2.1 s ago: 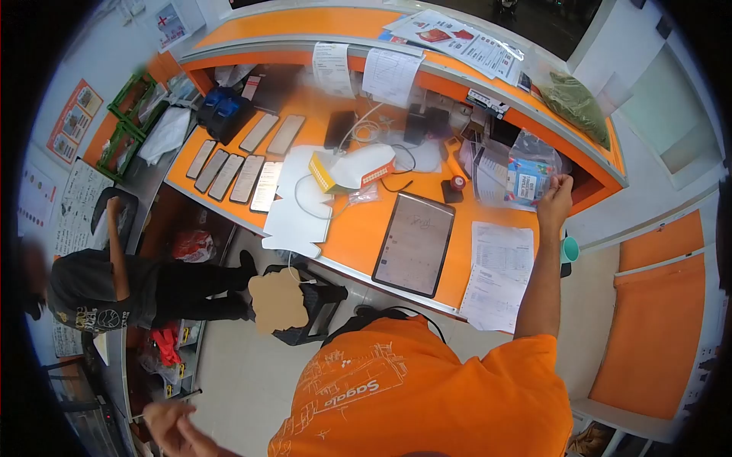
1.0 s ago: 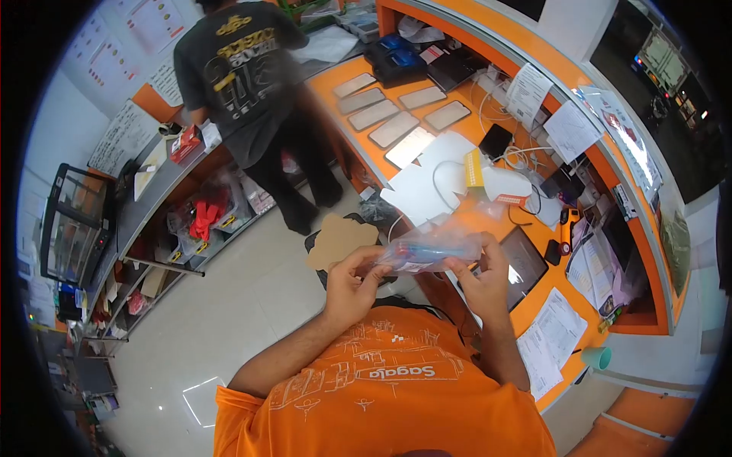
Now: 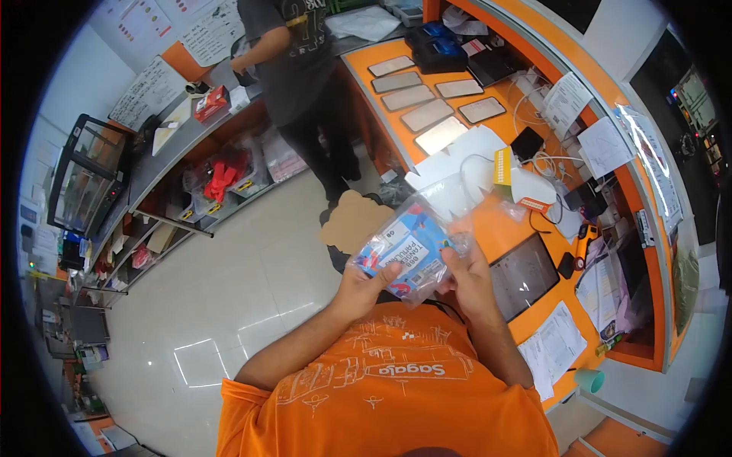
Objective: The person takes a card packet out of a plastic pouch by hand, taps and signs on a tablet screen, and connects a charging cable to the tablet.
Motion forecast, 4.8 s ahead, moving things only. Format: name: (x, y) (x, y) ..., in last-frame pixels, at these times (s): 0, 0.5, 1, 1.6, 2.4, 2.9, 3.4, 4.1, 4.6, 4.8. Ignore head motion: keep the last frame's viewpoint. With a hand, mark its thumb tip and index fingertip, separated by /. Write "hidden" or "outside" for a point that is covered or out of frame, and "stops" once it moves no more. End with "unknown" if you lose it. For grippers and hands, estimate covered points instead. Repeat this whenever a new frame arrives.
blue card packets: (405, 251) (358, 237) (335, 238) (312, 227) (342, 263) hidden hidden hidden hidden hidden
clear plastic pouch: (414, 248) (395, 243) (391, 231) (364, 218) (362, 255) (365, 248) (365, 245) (360, 260) (382, 255) (376, 266)
left hand: (397, 264)/(397, 238) (334, 245)/(345, 225) (301, 250)/(325, 229) (263, 242)/(291, 215) (327, 277)/(318, 266) (351, 271)/(341, 262) (365, 273)/(356, 270) (352, 274)/(348, 283) (370, 278)/(364, 278) (366, 278)/(364, 283)
right hand: (446, 250)/(443, 232) (459, 262)/(459, 244) (484, 231)/(476, 217) (467, 213)/(465, 215) (386, 236)/(378, 232) (337, 263)/(336, 263) (353, 258)/(355, 263) (352, 266)/(357, 271) (366, 268)/(373, 281) (368, 266)/(375, 282)

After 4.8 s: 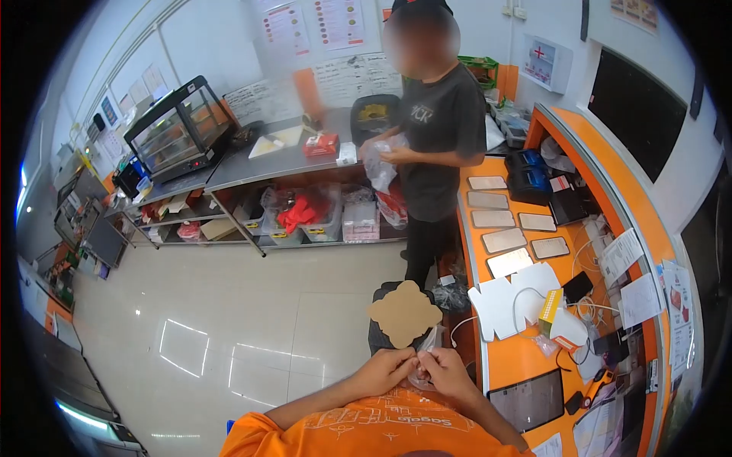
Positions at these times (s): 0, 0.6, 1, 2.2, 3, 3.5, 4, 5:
blue card packets: hidden hidden hidden (407, 335) (452, 296) (383, 319) (379, 326) (377, 317)
clear plastic pouch: (427, 355) (413, 345) (416, 340) (437, 341) (350, 304) (357, 305) (374, 307) (387, 295)
left hand: (416, 361)/(412, 365) (403, 347)/(395, 354) (442, 371)/(436, 368) (383, 322)/(387, 326) (305, 299)/(305, 286) (389, 335)/(361, 295) (397, 355)/(367, 302) (394, 347)/(363, 293)
right hand: (421, 353)/(419, 367) (413, 356)/(410, 353) (396, 349)/(384, 327) (421, 332)/(420, 316) (466, 300)/(470, 279) (387, 338)/(390, 312) (388, 355)/(378, 315) (393, 329)/(384, 314)

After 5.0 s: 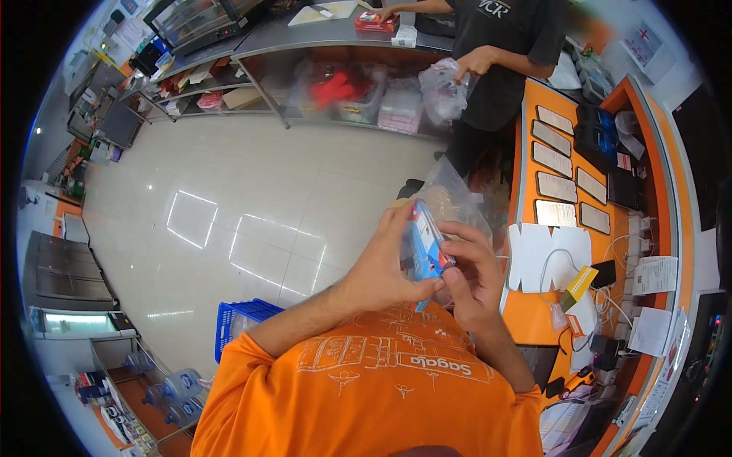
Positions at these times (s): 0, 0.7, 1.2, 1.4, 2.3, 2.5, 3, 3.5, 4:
blue card packets: (427, 242) (428, 227) (422, 233) (421, 232) (397, 236) (407, 226) (419, 225) (421, 231) (332, 257)
clear plastic pouch: (444, 214) (427, 160) (425, 173) (427, 176) (409, 188) (412, 183) (464, 228) (467, 230) (354, 300)
left hand: (435, 285)/(412, 202) (429, 273)/(418, 166) (418, 278)/(411, 171) (413, 280)/(411, 172) (354, 180)/(382, 162) (356, 189)/(389, 181) (405, 228)/(414, 224) (385, 237)/(409, 231) (315, 274)/(338, 256)
right hand: (447, 269)/(442, 244) (461, 277)/(468, 258) (448, 277)/(463, 259) (451, 273)/(456, 259) (446, 262)/(442, 246) (450, 261)/(445, 246) (442, 266)/(439, 249) (427, 279)/(430, 267) (344, 324)/(374, 313)

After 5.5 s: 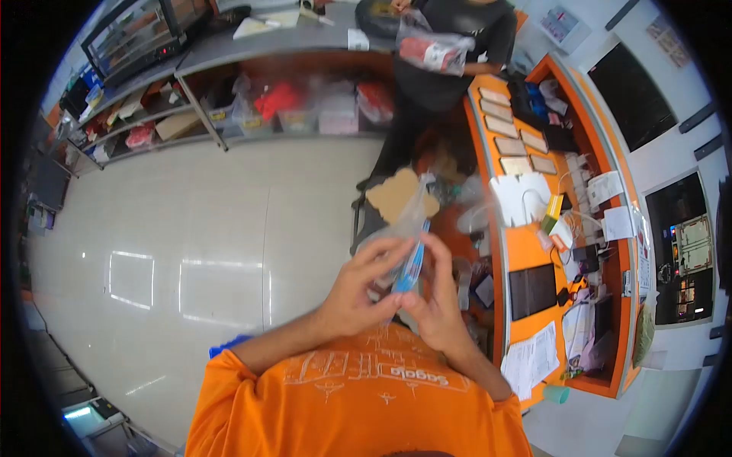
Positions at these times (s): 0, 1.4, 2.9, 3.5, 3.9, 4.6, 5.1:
blue card packets: (413, 263) (389, 308) (398, 315) (396, 309) (392, 307) (399, 313) (401, 313)
clear plastic pouch: (400, 228) (382, 287) (386, 295) (383, 292) (379, 292) (385, 295) (380, 300)
left hand: (401, 296)/(409, 244) (399, 326)/(405, 279) (402, 331)/(412, 283) (394, 331)/(404, 283) (394, 327)/(402, 279) (392, 336)/(401, 292) (392, 334)/(404, 296)
right hand: (396, 292)/(425, 233) (396, 296)/(403, 278) (414, 304)/(423, 294) (409, 307)/(414, 290) (402, 309)/(405, 297) (420, 314)/(428, 307) (415, 317)/(422, 309)

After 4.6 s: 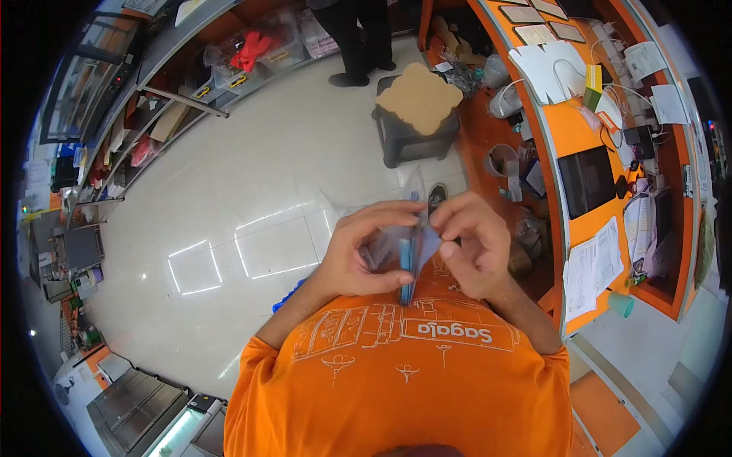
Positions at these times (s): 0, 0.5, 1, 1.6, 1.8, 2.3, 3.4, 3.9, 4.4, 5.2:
blue card packets: (409, 251) (411, 252) (412, 247) (405, 236) (403, 235) (391, 227) (434, 203) (496, 175) (461, 222) (436, 223)
clear plastic pouch: (387, 231) (382, 238) (382, 232) (374, 223) (371, 222) hidden hidden (407, 178) (392, 154) (385, 214)
left hand: (406, 283)/(409, 221) (407, 280)/(414, 225) (397, 277)/(402, 220) (395, 263)/(399, 207) (393, 261)/(395, 203) (366, 233)/(382, 189) (416, 195)/(418, 186) (363, 184)/(376, 182) (297, 164)/(302, 139) (362, 245)/(371, 184)
right hand: (439, 248)/(448, 238) (430, 256)/(437, 243) (436, 251)/(447, 243) (431, 236)/(436, 224) (430, 235)/(430, 216) (417, 214)/(418, 184) (453, 211)/(454, 190) (524, 176)/(515, 155) (489, 196)/(454, 183) (460, 213)/(430, 190)

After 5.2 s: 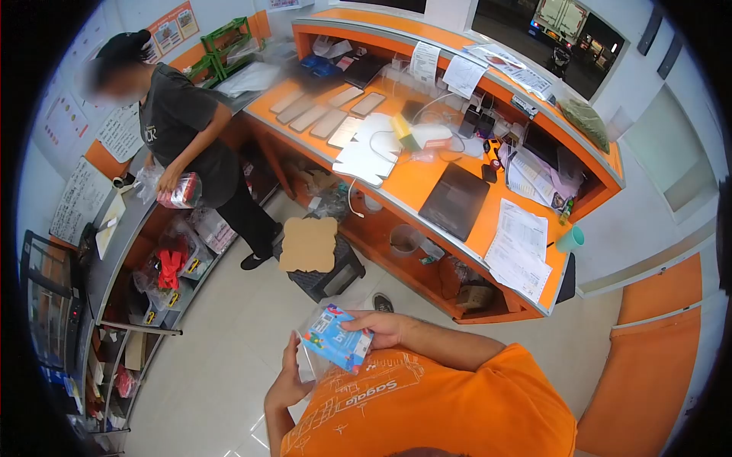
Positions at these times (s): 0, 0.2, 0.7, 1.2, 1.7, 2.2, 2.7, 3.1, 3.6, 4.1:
blue card packets: (337, 338) (331, 337) (332, 334) (337, 321) (341, 317) (374, 310) (442, 216) (463, 185) (448, 170) (432, 171)
clear plastic pouch: (316, 352) (312, 347) (313, 321) (290, 289) (333, 293) (340, 288) (431, 202) (440, 161) (414, 171) (420, 158)
left hand: (316, 381)/(293, 338) (316, 364)/(314, 331) (275, 308)/(302, 300) (281, 292)/(284, 287) (319, 318)/(319, 320) (332, 287)/(335, 281) (417, 208)/(415, 203) (432, 181)/(438, 177) (456, 204)/(467, 192) (404, 183)/(399, 179)
right hand: (342, 323)/(323, 320) (334, 326)/(320, 321) (334, 331)/(325, 326) (341, 326)/(331, 313) (348, 312)/(340, 301) (376, 304)/(357, 297) (451, 208)/(439, 202) (462, 185)/(457, 152) (461, 162)/(458, 154) (451, 188)/(448, 166)

